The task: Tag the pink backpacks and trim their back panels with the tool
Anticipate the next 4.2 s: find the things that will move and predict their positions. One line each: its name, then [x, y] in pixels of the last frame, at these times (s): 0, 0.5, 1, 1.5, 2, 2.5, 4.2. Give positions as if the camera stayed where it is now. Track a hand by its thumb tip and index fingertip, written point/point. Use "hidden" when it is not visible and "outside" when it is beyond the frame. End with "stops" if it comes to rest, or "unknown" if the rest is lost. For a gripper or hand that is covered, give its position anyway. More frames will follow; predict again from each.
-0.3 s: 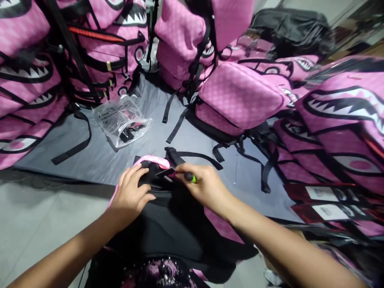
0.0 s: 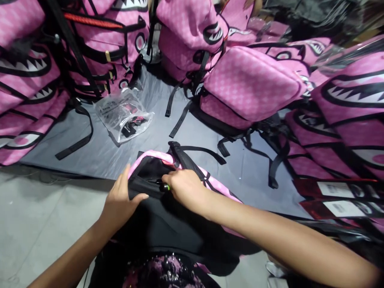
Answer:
pink backpack with black back panel: [177, 212] [172, 216] [182, 220] [177, 226] [158, 224] [158, 195] hidden
green and black trimming tool: [167, 187] [154, 183] [143, 175] [145, 175] [152, 184] [159, 187] hidden
left hand: [146, 190]/[128, 165] [137, 189]/[129, 175] [138, 191]/[131, 180] [139, 194]/[131, 179] [139, 198]/[132, 180] [142, 197]/[136, 178] unknown
right hand: [173, 184]/[167, 187] [156, 180]/[148, 178] [146, 178]/[141, 178] [141, 186]/[144, 185] [147, 188]/[147, 187] [153, 191]/[143, 190] unknown

